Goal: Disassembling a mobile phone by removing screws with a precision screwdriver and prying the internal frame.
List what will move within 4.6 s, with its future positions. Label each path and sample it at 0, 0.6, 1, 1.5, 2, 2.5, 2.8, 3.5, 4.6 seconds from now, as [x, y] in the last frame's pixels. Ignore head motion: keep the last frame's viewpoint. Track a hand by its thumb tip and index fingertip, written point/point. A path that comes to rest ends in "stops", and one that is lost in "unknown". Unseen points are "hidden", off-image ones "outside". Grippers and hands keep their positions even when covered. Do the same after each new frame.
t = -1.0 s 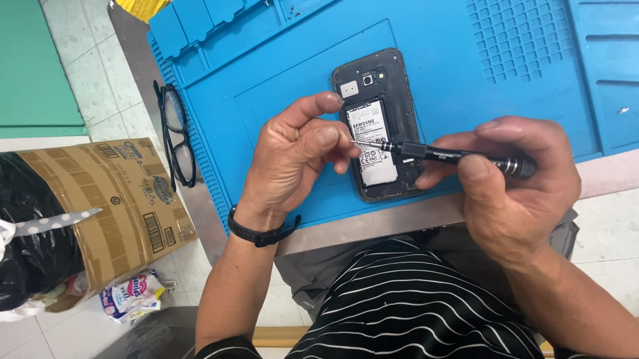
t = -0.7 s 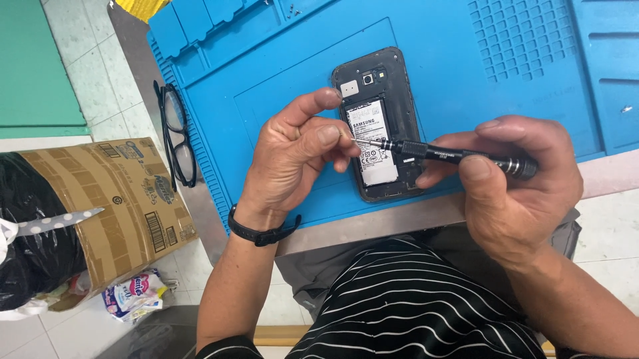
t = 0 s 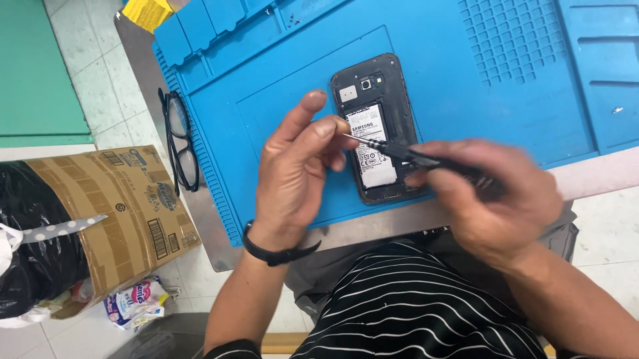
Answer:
black precision screwdriver: [423, 161] [396, 172] [398, 172] [412, 167] [443, 158] [524, 190] [503, 197] [493, 189] hidden
tiny metal screw: [342, 134] [331, 124] [334, 123] [342, 119] [368, 119] [418, 158] [413, 174] [407, 168] hidden
left hand: [328, 125]/[326, 98] [325, 127]/[318, 102] [326, 126]/[318, 100] [335, 124]/[325, 97] [346, 123]/[354, 96] [336, 172]/[334, 151] [372, 192]/[373, 178] [367, 191]/[369, 180] [370, 194]/[366, 181]
right hand: [431, 164]/[433, 149] [397, 185]/[402, 185] [401, 186]/[405, 181] [415, 179]/[417, 165] [457, 168]/[456, 155] [532, 192]/[533, 175] [502, 204]/[496, 191] [477, 196]/[477, 180] [413, 170]/[406, 172]

